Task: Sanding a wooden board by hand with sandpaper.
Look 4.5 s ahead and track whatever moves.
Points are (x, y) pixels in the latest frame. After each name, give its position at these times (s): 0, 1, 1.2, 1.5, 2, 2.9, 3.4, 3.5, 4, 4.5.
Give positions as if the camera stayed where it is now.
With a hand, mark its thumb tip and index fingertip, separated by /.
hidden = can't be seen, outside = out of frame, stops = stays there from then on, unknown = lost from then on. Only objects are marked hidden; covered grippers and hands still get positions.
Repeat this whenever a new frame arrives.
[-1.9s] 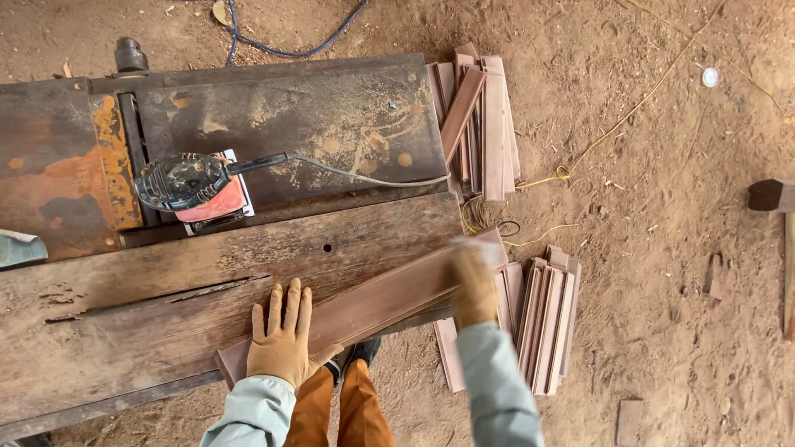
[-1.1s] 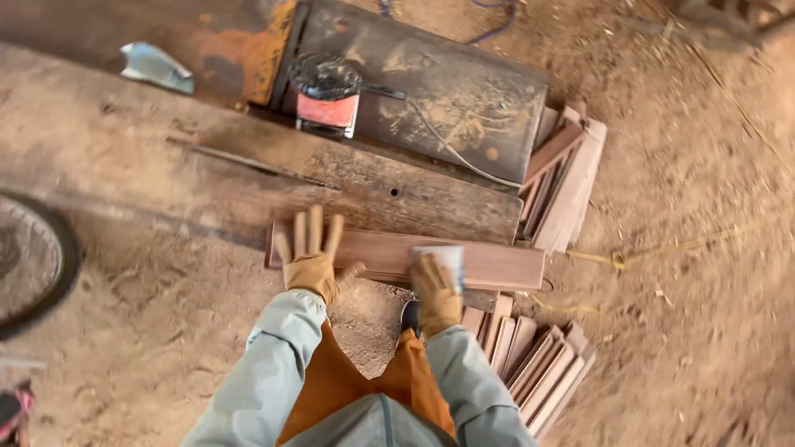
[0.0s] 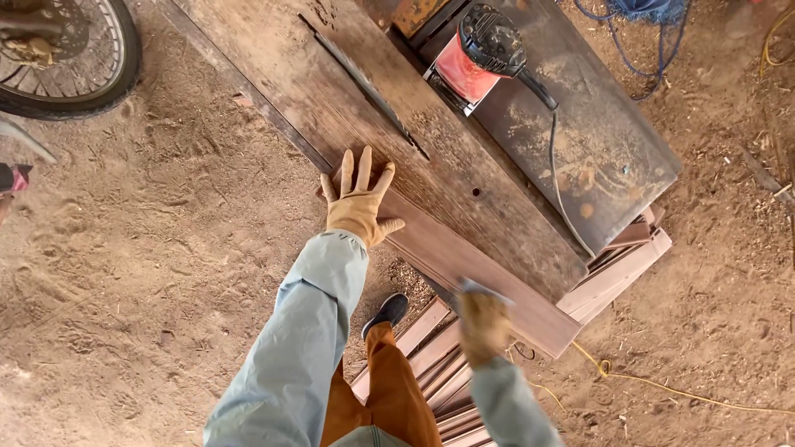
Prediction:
reddish wooden board: (453, 264) (451, 262) (448, 257) (450, 263) (465, 271) (444, 244) stops
folded gray sandpaper: (486, 296) (494, 302) (547, 341) (421, 254) (423, 260) (430, 245) (438, 250) (488, 269) (464, 258) (443, 256)
left hand: (408, 233)/(394, 167) (407, 228)/(397, 165) (407, 229)/(397, 166) (403, 223)/(395, 164) (393, 212)/(391, 174) (408, 220)/(397, 162) (416, 249)/(404, 160) stops
right hand: (462, 291)/(460, 278) (468, 301)/(464, 289) (513, 331)/(511, 321) (400, 251)/(397, 245) (407, 274)/(404, 252) (422, 255)/(418, 240) (435, 263)/(430, 247) (478, 289)/(467, 250) (456, 281)/(455, 248) (439, 273)/(438, 240)

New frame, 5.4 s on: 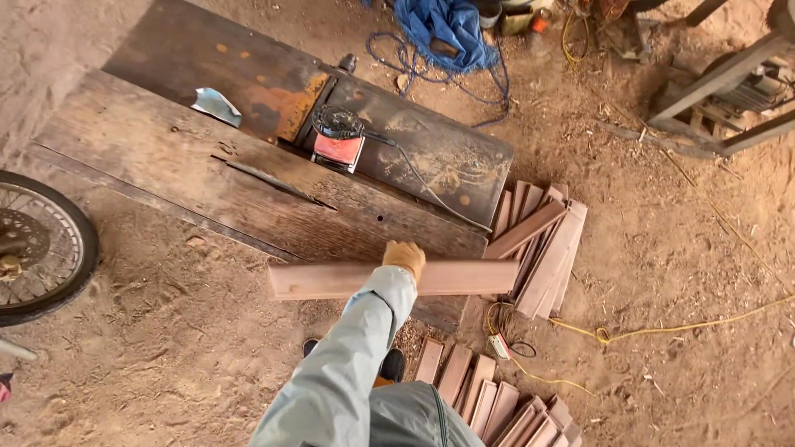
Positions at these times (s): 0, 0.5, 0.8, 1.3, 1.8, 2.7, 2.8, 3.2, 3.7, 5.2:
reddish wooden board: (394, 278) (379, 207) (385, 270) (404, 269) (395, 262) (383, 256) stops
folded gray sandpaper: hidden hidden hidden (555, 319) (393, 268) (391, 256) (427, 257) (396, 254) (420, 266) (409, 262)
left hand: (411, 278)/(416, 258) (400, 232)/(392, 233) (368, 270)/(370, 280) (299, 281)/(288, 272) (317, 265)/(333, 219) (314, 267)/(320, 219) (312, 267)/(320, 219) (313, 266)/(321, 218) (314, 265)/(324, 216) (315, 260)/(326, 213)

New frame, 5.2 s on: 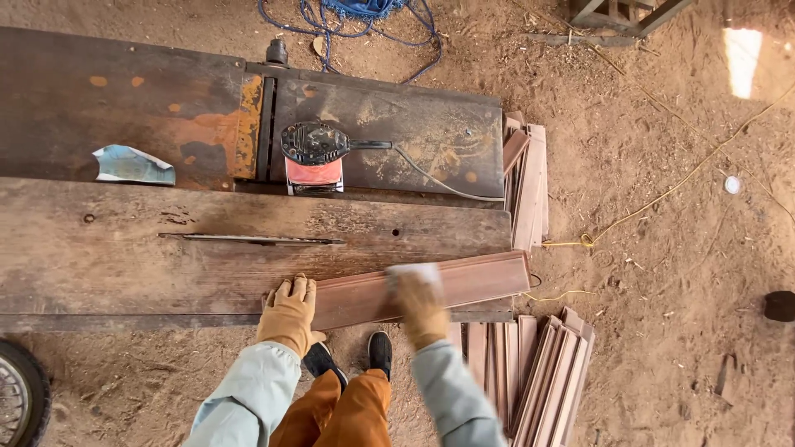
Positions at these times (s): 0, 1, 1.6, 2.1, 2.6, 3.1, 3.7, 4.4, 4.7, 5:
folded gray sandpaper: (415, 282) (384, 288) (426, 275) (452, 271) (371, 299) (375, 302) (399, 302) (465, 274) (436, 269) (517, 249)
left hand: (324, 338)/(308, 277) (327, 336)/(312, 275) (326, 333)/(314, 274) (329, 340)/(310, 278) (325, 336)/(310, 277) (310, 320)/(304, 270) (318, 323)/(311, 271) (311, 312)/(312, 269) (312, 307)/(311, 267) (329, 333)/(312, 268)
right hand: (424, 301)/(403, 278) (403, 305)/(383, 282) (426, 299)/(403, 270) (449, 292)/(430, 274) (373, 321)/(356, 305) (391, 321)/(361, 307) (393, 315)/(386, 309) (465, 281)/(451, 269) (437, 273)/(431, 260) (477, 243)/(475, 237)

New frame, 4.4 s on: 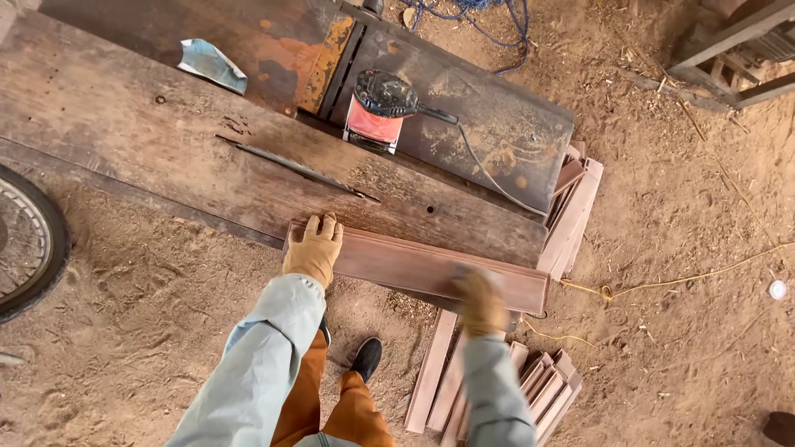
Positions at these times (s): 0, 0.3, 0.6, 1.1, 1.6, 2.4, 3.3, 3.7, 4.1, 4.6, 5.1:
reddish wooden board: (417, 267) (413, 262) (416, 260) (417, 265) (421, 264) (419, 260) (450, 301) (445, 297) (445, 295) (435, 278) (423, 279)
folded gray sandpaper: (478, 279) (455, 262) (541, 270) (547, 273) (528, 295) (409, 272) (436, 303) (439, 299) (443, 296) (426, 285) (413, 289)
left hand: (326, 257)/(341, 218) (327, 254)/(340, 217) (337, 282)/(341, 217) (338, 267)/(341, 218) (337, 278)/(342, 219) (327, 245)/(343, 211) (422, 265)/(365, 224) (418, 269)/(372, 229) (411, 263)/(376, 227) (406, 250)/(375, 215) (401, 251)/(372, 215)
right hand: (476, 286)/(466, 271) (454, 266)/(453, 251) (504, 251)/(503, 245) (521, 263)/(528, 259) (501, 295)/(491, 272) (412, 287)/(401, 267) (438, 328)/(422, 311) unknown

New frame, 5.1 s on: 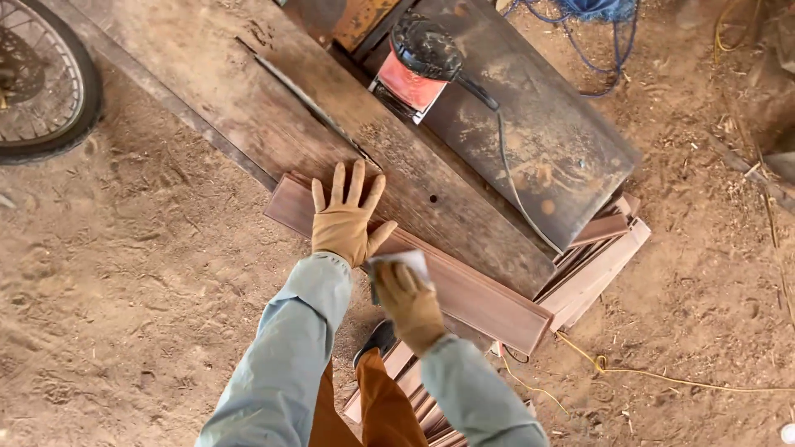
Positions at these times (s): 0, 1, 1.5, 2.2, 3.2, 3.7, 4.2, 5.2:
reddish wooden board: (407, 263) (390, 254) (390, 247) (388, 251) (382, 254) (384, 253) (411, 251) (411, 251)
folded gray sandpaper: (399, 272) (525, 324) (517, 320) (409, 249) (467, 302) (471, 335) (405, 390) (458, 350)
left hand: (397, 225)/(382, 175) (390, 218)/(380, 171) (389, 238)/(389, 186) (381, 230)/(391, 190) (374, 229)/(384, 188) (373, 230)/(383, 189) (380, 342)/(398, 313) (341, 263)/(365, 218)
right hand: (407, 308)/(385, 274) (504, 334)/(502, 303) (483, 317)/(493, 292) (422, 295)/(407, 238) (478, 314)/(484, 307) (487, 339)/(486, 329) (408, 413)/(427, 397) (451, 350)/(455, 343)

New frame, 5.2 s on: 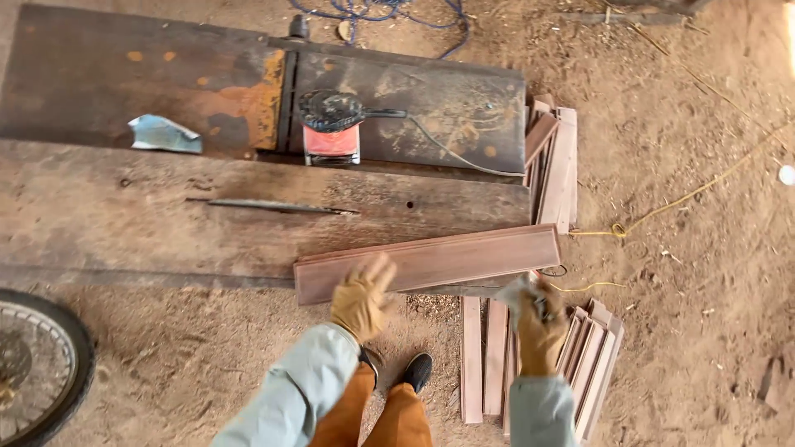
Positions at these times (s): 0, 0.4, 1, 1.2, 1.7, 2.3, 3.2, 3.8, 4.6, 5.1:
folded gray sandpaper: (522, 296) (429, 282) (508, 255) (495, 258) (458, 266) (434, 278) (456, 289) (470, 265) (441, 258) (418, 261)
left hand: (404, 305)/(394, 264) (397, 309)/(399, 247) (393, 300)/(396, 242) (393, 299)/(396, 242) (394, 298)/(397, 242) (393, 300)/(395, 245) (385, 305)/(395, 247) (388, 305)/(393, 247) (389, 302)/(381, 240) (385, 300)/(378, 240)
right hand: (518, 299)/(515, 293) (436, 300)/(423, 268) (499, 274)/(483, 249) (486, 273)/(473, 245) (466, 283)/(449, 253) (442, 308)/(418, 287) (464, 303)/(434, 294) (467, 286)/(442, 268) (447, 270)/(432, 247) (423, 286)/(412, 255)

